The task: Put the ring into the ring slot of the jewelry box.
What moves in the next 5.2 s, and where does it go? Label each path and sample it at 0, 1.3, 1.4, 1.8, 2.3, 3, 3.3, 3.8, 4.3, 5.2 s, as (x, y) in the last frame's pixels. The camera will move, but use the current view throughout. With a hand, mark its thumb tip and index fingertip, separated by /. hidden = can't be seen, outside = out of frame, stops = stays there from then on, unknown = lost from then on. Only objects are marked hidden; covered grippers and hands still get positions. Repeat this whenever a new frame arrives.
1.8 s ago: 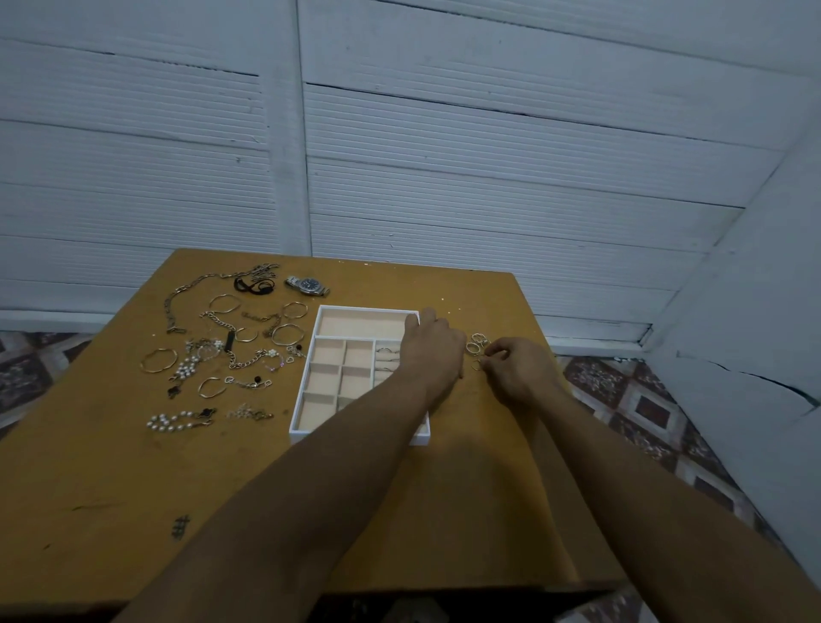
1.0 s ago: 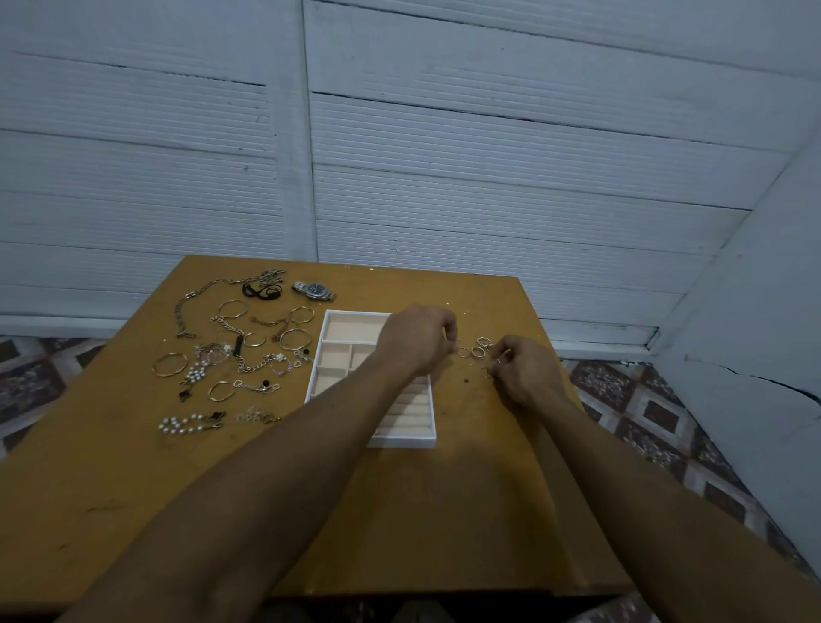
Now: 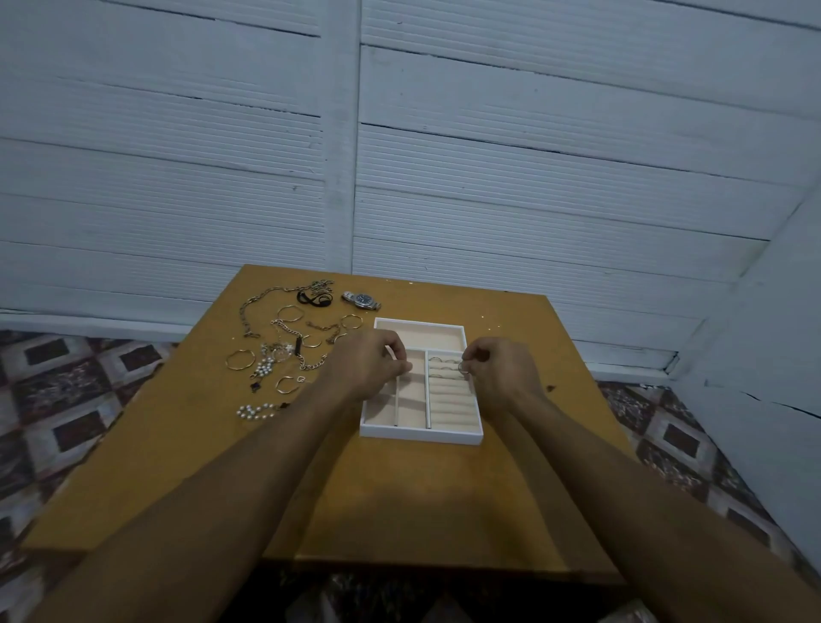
thin gold ring: (409, 366) (415, 377) (417, 377) (413, 371) (427, 370) (439, 372) (440, 376) (441, 378) hidden hidden
left hand: (412, 364)/(403, 364) (420, 377)/(410, 374) (421, 377)/(411, 375) (402, 369)/(408, 371) (421, 370)/(426, 368) (435, 362)/(441, 360) (438, 370)/(442, 370) (426, 387)/(444, 364) (432, 373)/(444, 367) (487, 353)/(488, 353)
right hand: (465, 362)/(462, 364) (468, 371)/(458, 365) (467, 375)/(457, 368) (471, 381)/(459, 368) (477, 371)/(463, 361) (496, 382)/(483, 369) (489, 377)/(480, 366) (490, 380)/(481, 370) (495, 379)/(483, 369) (521, 378)/(525, 378)

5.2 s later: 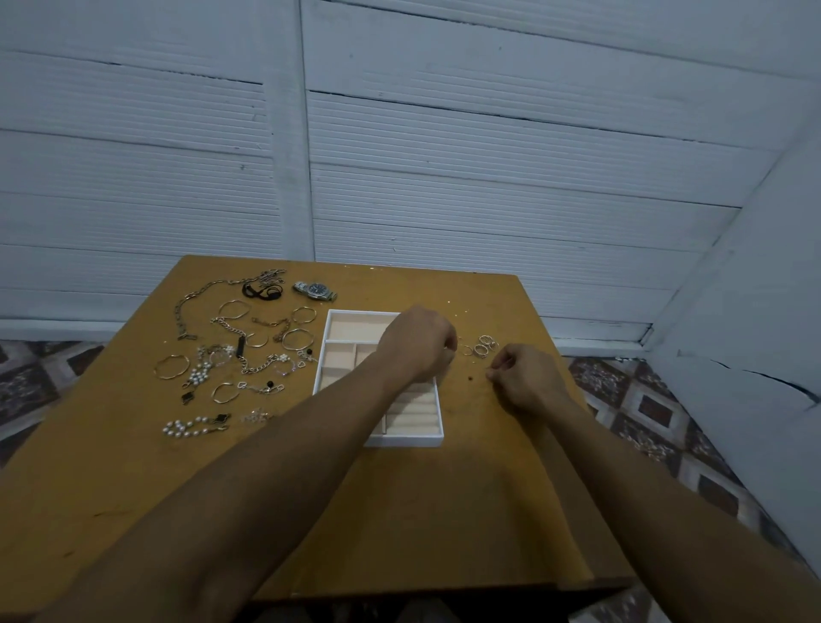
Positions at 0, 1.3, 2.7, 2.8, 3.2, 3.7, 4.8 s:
thin gold ring: hidden (506, 373) (403, 377) (404, 379) (402, 381) (405, 380) hidden
thin gold ring: hidden (469, 343) (362, 367) (363, 368) (367, 369) (381, 365) (429, 371)
left hand: (449, 344)/(451, 343) (465, 342)/(467, 337) (357, 364)/(362, 362) (358, 364)/(364, 364) (364, 368)/(368, 365) (375, 365)/(380, 357) (430, 370)/(431, 365)
right hand: (488, 368)/(493, 367) (507, 362)/(511, 367) (415, 370)/(405, 368) (419, 373)/(404, 370) (417, 374)/(403, 374) (438, 367)/(424, 360) (483, 379)/(470, 367)

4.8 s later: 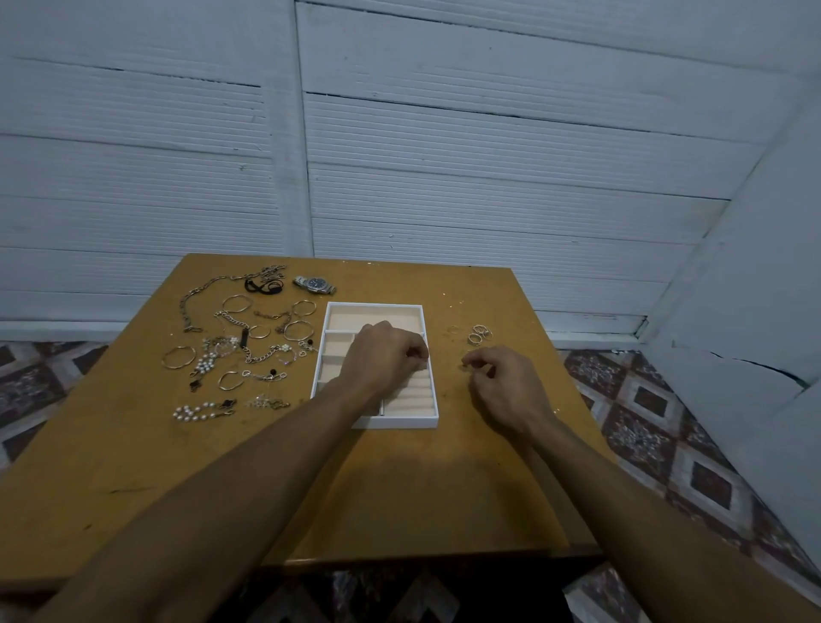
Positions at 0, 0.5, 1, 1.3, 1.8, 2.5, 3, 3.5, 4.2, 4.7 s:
chunky silver ring: (475, 339) (475, 339) (475, 339) (475, 339) (475, 336) (452, 319) (429, 319) (411, 327) (391, 365) (396, 374)
chunky silver ring: (481, 330) (481, 330) (481, 330) (481, 330) (481, 330) (480, 326) (477, 328) (473, 330) (460, 346) (460, 359)
left hand: (425, 356)/(427, 352) (404, 366)/(428, 348) (400, 357)/(432, 347) (404, 332)/(427, 325) (481, 335)/(462, 323) (456, 315)/(451, 310) (434, 315)/(429, 310) (412, 332)/(413, 320) (390, 371)/(392, 360) (390, 377)/(391, 369)
right hand: (477, 365)/(464, 354) (473, 365)/(460, 354) (474, 365)/(460, 356) (484, 346)/(476, 341) (499, 323)/(495, 321) (468, 328)/(481, 324) (467, 330)/(469, 328) (475, 320)/(475, 327) (465, 335)/(465, 337) (465, 347)/(463, 351)

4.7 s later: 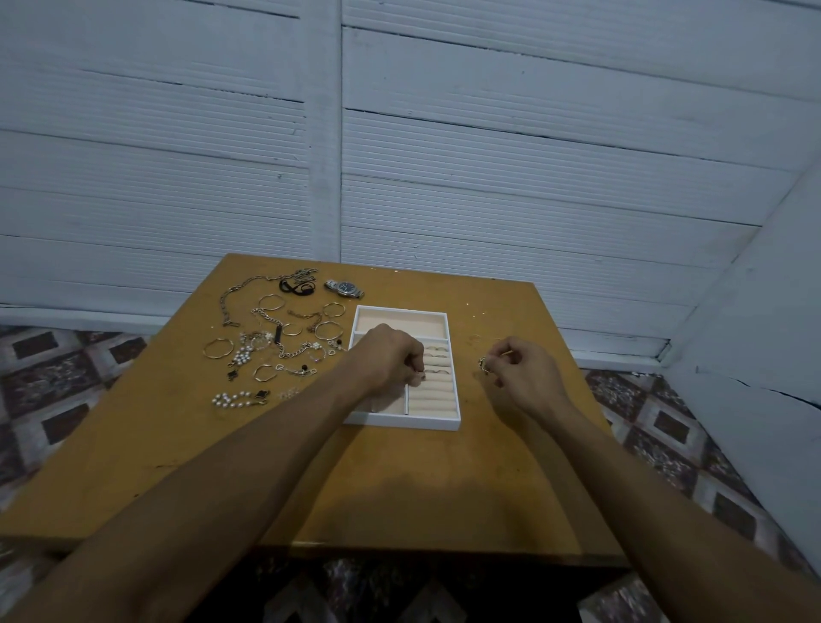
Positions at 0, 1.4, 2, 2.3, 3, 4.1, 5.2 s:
chunky silver ring: (484, 366) (467, 367) (468, 371) (468, 365) (441, 371) (438, 377) (442, 378)
left hand: (415, 379)/(416, 371) (423, 370)/(422, 363) (418, 380)/(417, 376) (423, 373)/(419, 359) (397, 366)/(403, 364) (399, 366)/(406, 366) (453, 336)/(450, 337)
right hand: (489, 354)/(487, 358) (476, 362)/(463, 357) (474, 355)/(469, 356) (478, 354)/(469, 354) (446, 367)/(441, 366) (454, 372)/(436, 370) (518, 349)/(513, 348)

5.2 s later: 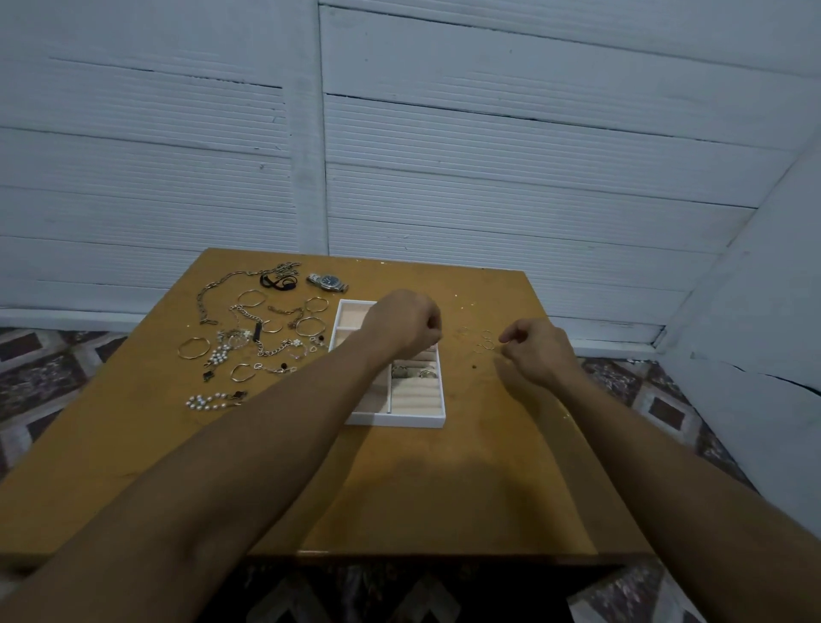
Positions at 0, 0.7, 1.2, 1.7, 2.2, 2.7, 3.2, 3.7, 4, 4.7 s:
thin gold ring: hidden hidden (484, 353) (444, 320) (414, 324) (409, 351) (404, 379) (403, 383) (403, 384) hidden
thin gold ring: hidden hidden hidden (490, 341) (491, 347) (480, 354) (452, 375) (448, 379) (444, 380) (430, 379)
left hand: (438, 329)/(435, 330) (486, 349)/(474, 335) (483, 351)/(480, 341) (444, 318)/(445, 316) (413, 323)/(415, 319) (408, 347)/(411, 343) (400, 376)/(406, 373) (395, 371)/(409, 366) (391, 381)/(409, 361) (388, 381)/(409, 359)
right hand: (506, 342)/(501, 340) (527, 347)/(522, 344) (534, 345)/(528, 344) (495, 332)/(487, 332) (491, 343)/(490, 342) (480, 346)/(480, 347) (454, 363)/(450, 363) (451, 368)/(444, 371) (449, 368)/(441, 371) (435, 365)/(430, 367)

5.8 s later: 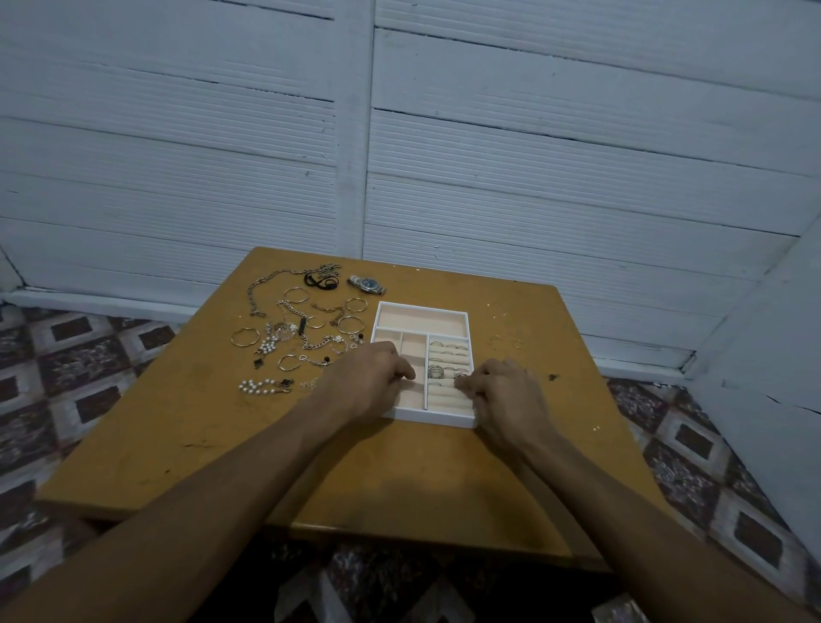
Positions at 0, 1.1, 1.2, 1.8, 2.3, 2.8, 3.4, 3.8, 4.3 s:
thin gold ring: hidden hidden hidden hidden (510, 343) (442, 335) (432, 367) (438, 388) (438, 391)
thin gold ring: hidden (518, 344) (518, 344) (518, 344) (518, 344) (515, 346) (509, 350) (495, 372) (477, 387)
left hand: (403, 372)/(415, 365) (504, 338)/(489, 326) (502, 339)/(491, 326) (498, 338)/(500, 329) (507, 341)/(507, 336) (446, 332)/(443, 330) (440, 367)/(433, 359) (441, 387)/(438, 381) (440, 379)/(446, 370)
right hand: (469, 382)/(453, 371) (570, 387)/(556, 385) (572, 387)/(558, 386) (566, 385)/(552, 383) (546, 365)/(547, 356) (515, 340)/(516, 340) (510, 339)/(517, 340) (496, 366)/(495, 366) (480, 381)/(478, 380)

